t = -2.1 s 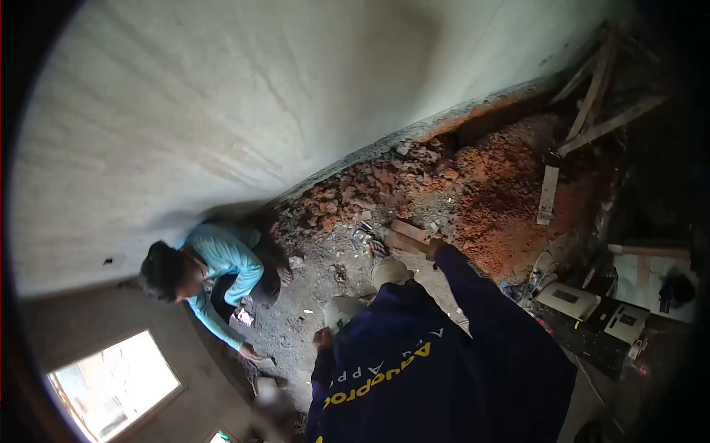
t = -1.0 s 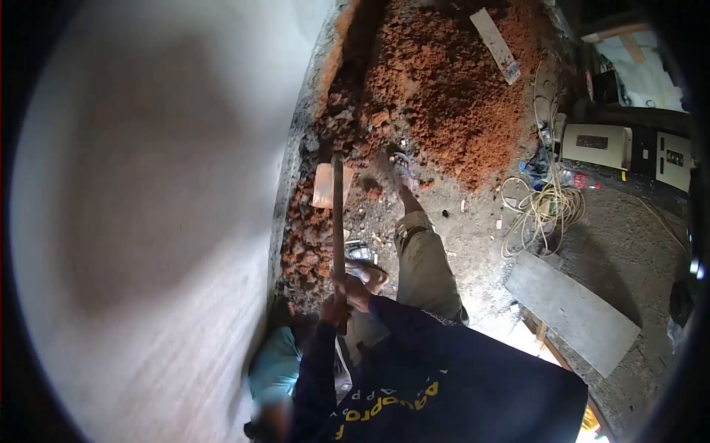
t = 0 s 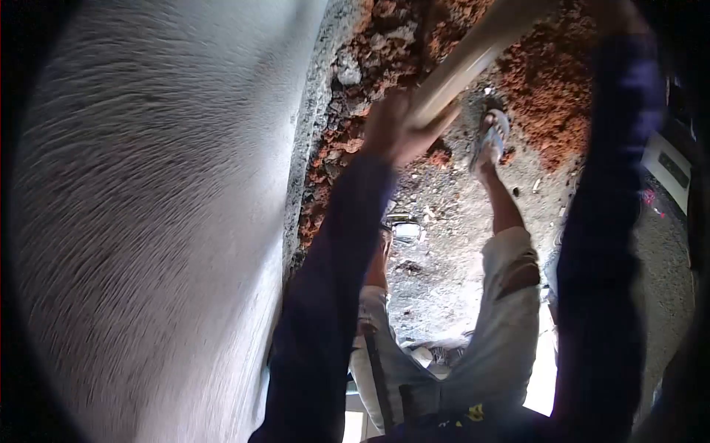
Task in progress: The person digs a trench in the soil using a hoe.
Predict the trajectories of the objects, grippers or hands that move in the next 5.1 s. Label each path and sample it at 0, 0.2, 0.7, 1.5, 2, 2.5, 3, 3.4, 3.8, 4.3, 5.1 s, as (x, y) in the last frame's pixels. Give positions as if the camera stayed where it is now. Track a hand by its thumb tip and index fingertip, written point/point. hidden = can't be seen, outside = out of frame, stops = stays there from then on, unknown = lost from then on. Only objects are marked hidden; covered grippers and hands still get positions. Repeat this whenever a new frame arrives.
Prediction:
wooden-handled hoe: (488, 39) (389, 155) (400, 152) (462, 118) (598, 222) (565, 208) (644, 143) (417, 55) (395, 129) (410, 114) (652, 190)
left hand: (449, 122)/(421, 113) (383, 277)/(366, 280) (428, 277)/(414, 281) (588, 301)/(555, 226) outside/(536, 432) (397, 246)/(397, 228) (465, 282)/(455, 271) (418, 160)/(396, 159) (410, 258)/(387, 231) (462, 241)/(416, 227) unknown
right hand: outside (378, 134)/(386, 129) (382, 135)/(390, 131) (402, 90)/(405, 94) (550, 144)/(548, 150) (552, 191)/(547, 193) (664, 156)/(660, 155) (420, 32)/(425, 36) (379, 100)/(375, 105) (385, 93)/(388, 94) (607, 152)/(604, 159)

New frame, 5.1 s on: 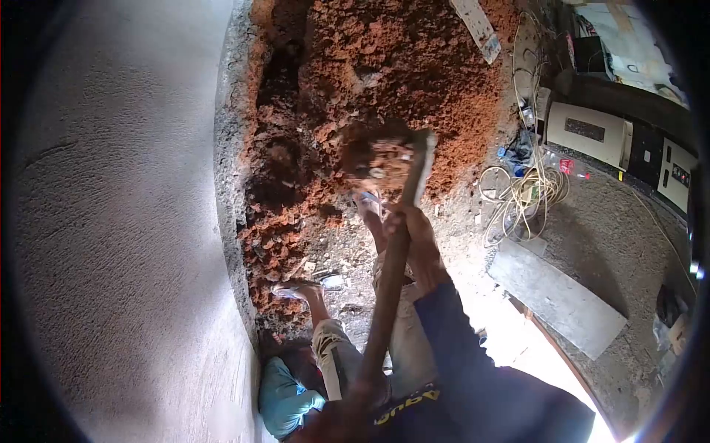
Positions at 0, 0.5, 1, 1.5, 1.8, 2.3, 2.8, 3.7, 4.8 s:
wooden-handled hoe: (399, 233) (447, 232) (277, 102) (280, 200) (282, 211) (281, 209) (406, 233) (360, 261) (282, 271)
left hand: (379, 414)/(350, 380) (300, 273)/(298, 264) (291, 184)/(283, 177) (303, 274)/(301, 288) (313, 287)/(311, 301) (312, 286)/(293, 263) outside/(425, 405) (326, 321)/(317, 310) (311, 343)/(310, 355)
right hand: (393, 203)/(391, 209) (409, 230)/(409, 229) (259, 19)/(266, 24) (273, 182)/(275, 182) (278, 195)/(279, 191) (271, 176)/(274, 177) (400, 185)/(405, 195) (334, 233)/(342, 235) (277, 253)/(279, 249)

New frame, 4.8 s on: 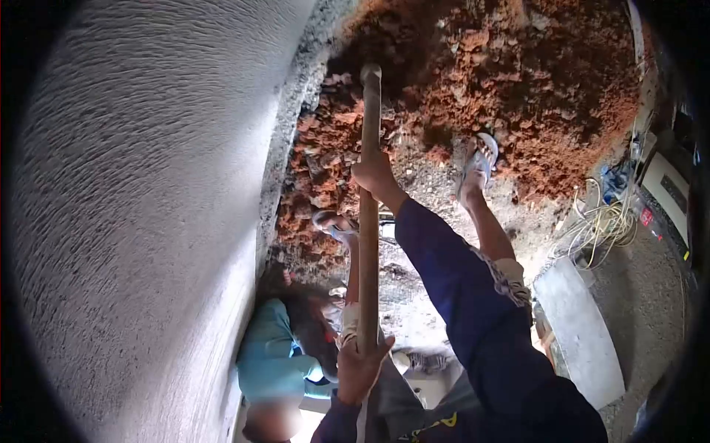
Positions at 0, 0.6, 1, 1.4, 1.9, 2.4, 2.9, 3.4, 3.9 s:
wooden-handled hoe: (369, 194) (388, 193) (447, 252) (572, 381) (552, 283) hidden (366, 167) (351, 168) (401, 211)
left hand: (391, 332)/(378, 350) (432, 335)/(411, 347) outside/(496, 417) outside (352, 277)/(343, 264) (563, 258)/(557, 229) (359, 278)/(346, 260) (356, 302)/(341, 305) (471, 377)/(416, 327)
right hand: (358, 165)/(361, 160) (358, 146)/(365, 146) (388, 143)/(387, 145) (561, 265)/(555, 272) (539, 282)/(534, 279) unknown

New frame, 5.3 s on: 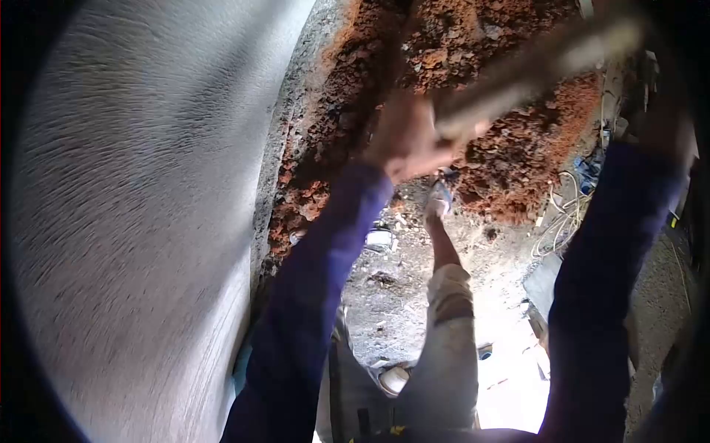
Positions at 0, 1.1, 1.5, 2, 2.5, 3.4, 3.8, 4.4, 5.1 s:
wooden-handled hoe: (544, 66) (353, 195) (416, 210) (574, 289) (570, 311) (324, 256) (322, 255) (328, 259) (332, 281)
left hand: (459, 156)/(450, 129) (377, 304)/(355, 313) (530, 356)/(485, 307) outside/(524, 441) (404, 311)/(403, 303) (336, 346)/(330, 346) (338, 347)/(328, 347) (358, 350)/(344, 357) (362, 372)/(333, 347)

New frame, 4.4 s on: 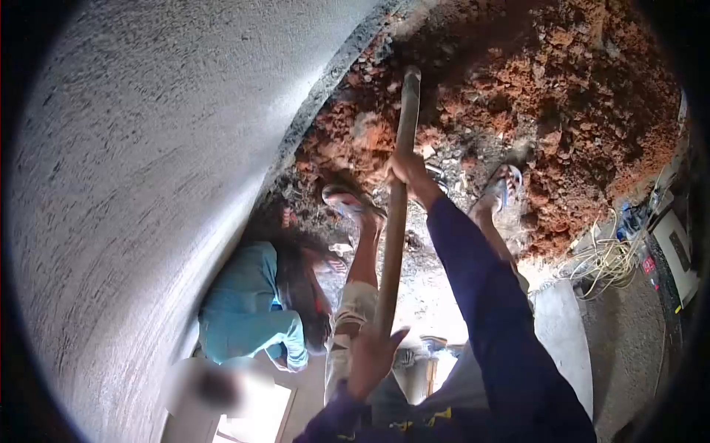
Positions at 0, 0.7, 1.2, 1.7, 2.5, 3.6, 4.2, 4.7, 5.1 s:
wooden-handled hoe: (399, 190) (429, 222) (525, 285) (616, 361) (653, 312) (392, 193) (476, 252) (617, 364) (606, 345)
left hand: (408, 334)/(380, 336) (460, 387)/(421, 338) unknown
right hand: (385, 159)/(392, 165) (401, 147)/(409, 149) (484, 177)/(496, 185) (613, 298)/(610, 307) unknown

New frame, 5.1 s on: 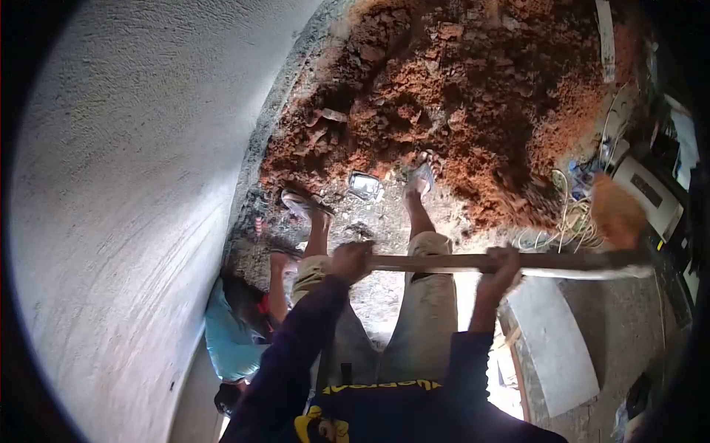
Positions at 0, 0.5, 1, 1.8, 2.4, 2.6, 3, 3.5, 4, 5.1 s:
wooden-handled hoe: (521, 264) (371, 57) (314, 134) (313, 142) (305, 160) (303, 165) (304, 167) (485, 228) (512, 247) (474, 172)
left hand: (370, 258)/(371, 247) (351, 130)/(343, 128) (296, 232)/(282, 243) (295, 231)/(284, 244) (287, 249)/(278, 264) (295, 254)/(286, 271) (296, 239)/(282, 231) (526, 402)/(532, 346) (337, 259)/(332, 241) (380, 341)/(368, 333)
right hand: (510, 244)/(503, 250) outside (313, 124)/(316, 128) (308, 134)/(312, 136) (305, 149)/(309, 152) (304, 152)/(305, 157) (303, 140)/(305, 144) (435, 188)/(432, 187) (515, 232)/(509, 235) (453, 174)/(456, 191)

